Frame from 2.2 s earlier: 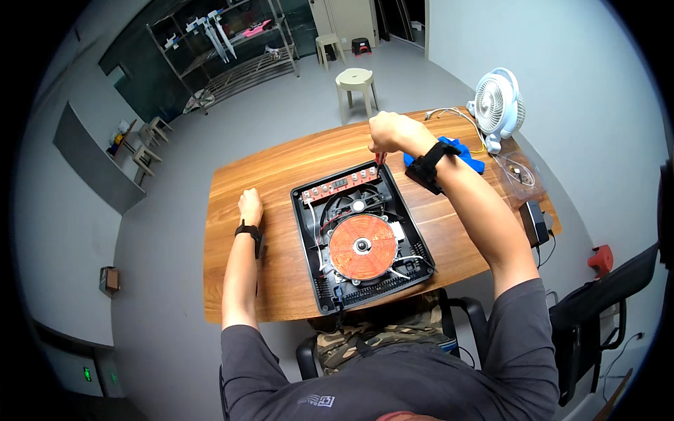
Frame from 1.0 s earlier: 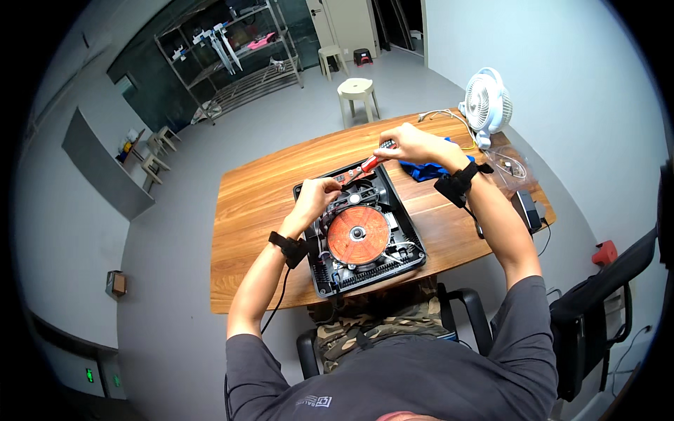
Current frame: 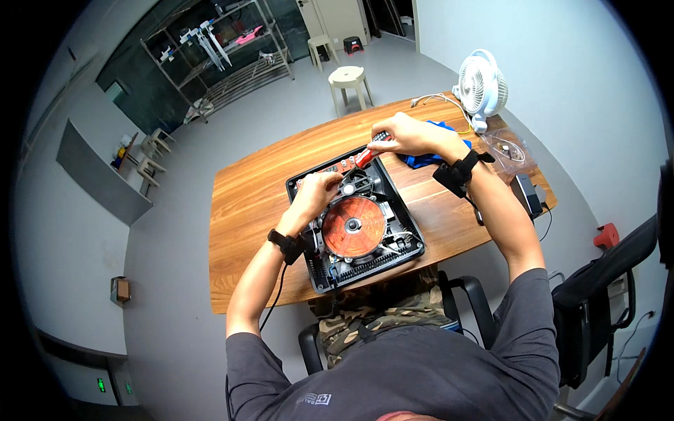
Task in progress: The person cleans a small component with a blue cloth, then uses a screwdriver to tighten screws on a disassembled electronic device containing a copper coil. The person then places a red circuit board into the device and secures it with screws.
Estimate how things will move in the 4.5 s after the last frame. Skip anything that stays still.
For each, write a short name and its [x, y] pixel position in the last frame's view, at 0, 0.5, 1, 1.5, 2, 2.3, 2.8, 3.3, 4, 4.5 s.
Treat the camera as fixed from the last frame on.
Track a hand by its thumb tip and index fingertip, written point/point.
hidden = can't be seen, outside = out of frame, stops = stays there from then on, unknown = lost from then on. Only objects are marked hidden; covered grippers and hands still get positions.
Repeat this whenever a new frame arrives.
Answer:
red and black screwdriver: [365, 158] [366, 156] [366, 159] [376, 144] [373, 127] [367, 128] [362, 130] [361, 131] [357, 129] [355, 133]
left hand: [337, 186]/[341, 176] [337, 186]/[341, 178] [340, 186]/[342, 178] [341, 174]/[341, 165] stops
right hand: [372, 148]/[379, 144] [372, 148]/[379, 143] [373, 148]/[383, 145] [380, 135]/[389, 128] [375, 124]/[376, 112] [370, 126]/[367, 115] [364, 128]/[361, 118] [362, 129]/[361, 121] [353, 117]/[362, 127] [338, 110]/[343, 111]

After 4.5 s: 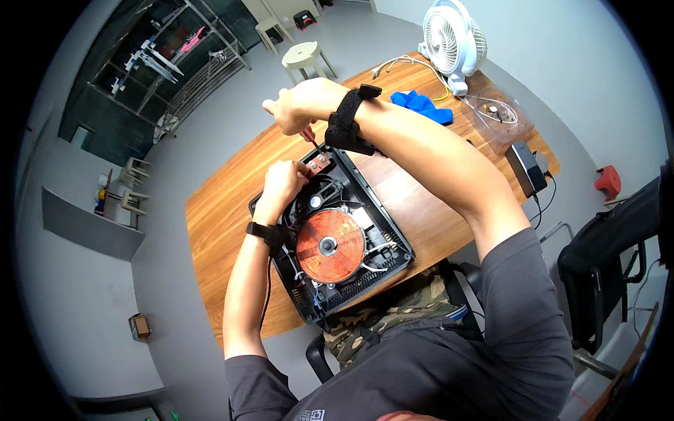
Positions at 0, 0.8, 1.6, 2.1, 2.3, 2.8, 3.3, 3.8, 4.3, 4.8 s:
red and black screwdriver: [307, 134] [309, 134] [309, 137] [310, 138] [309, 135] [310, 136] [312, 136] [314, 138] [317, 144] [326, 130]
right hand: [279, 114]/[287, 110] [286, 112]/[291, 109] [290, 127]/[307, 125] [283, 126]/[281, 114] [289, 120]/[284, 115] [299, 122]/[293, 117] [297, 121]/[297, 120] [309, 130]/[303, 126] [317, 133]/[318, 132] [321, 128]/[332, 120]

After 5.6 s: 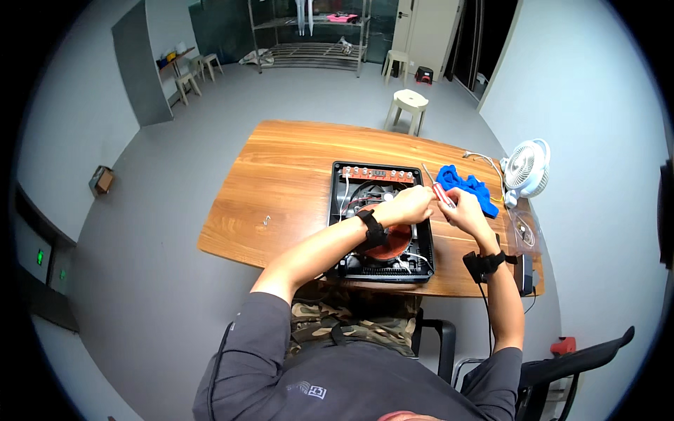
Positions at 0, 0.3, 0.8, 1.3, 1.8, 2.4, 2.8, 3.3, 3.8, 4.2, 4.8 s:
red and black screwdriver: [441, 194] [444, 206] [449, 221] [448, 222] stops
black cooker base with copper coil: [378, 221] [378, 221] [378, 221] [378, 221] [380, 223] [385, 222] [431, 220] [465, 226] [462, 222] [461, 216] [432, 204]
left hand: [429, 211]/[437, 199] [416, 215]/[422, 203] [348, 199]/[340, 183] [336, 206]/[329, 182] [333, 207]/[325, 185] [338, 203]/[331, 180] [381, 207]/[372, 178] [417, 221]/[410, 193] [416, 225]/[411, 207] [418, 228]/[412, 210] [409, 176]/[415, 177]
right hand: [440, 201]/[446, 200] [445, 216]/[453, 214] [447, 229]/[457, 227] [446, 229]/[456, 230] [433, 229]/[443, 232] [436, 228]/[444, 235] [483, 227]/[493, 235] [514, 232]/[524, 238] [507, 211]/[514, 216] [496, 197]/[504, 203] [428, 171]/[443, 177]

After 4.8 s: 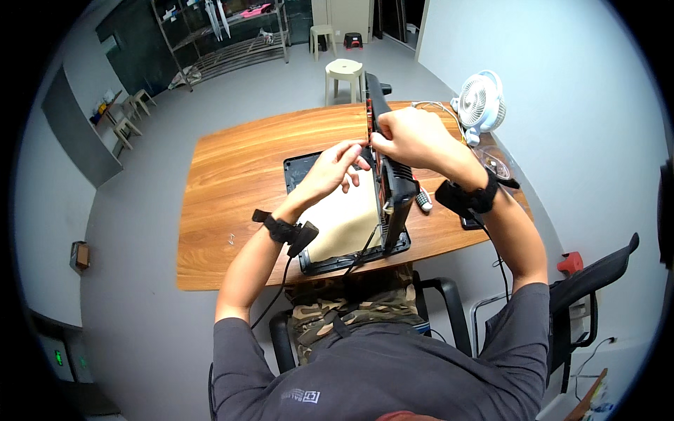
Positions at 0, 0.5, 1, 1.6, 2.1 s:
black cooker base with copper coil: [389, 172] [359, 178] [339, 182] [337, 195] [338, 198]
left hand: [358, 148]/[365, 145] [345, 160]/[347, 155] [299, 182]/[300, 175] [295, 209]/[283, 200] [298, 213]/[281, 205]
right hand: [375, 137]/[394, 139] [329, 145]/[351, 142] [386, 173]/[395, 176] [378, 197]/[384, 209] [379, 203]/[387, 209]

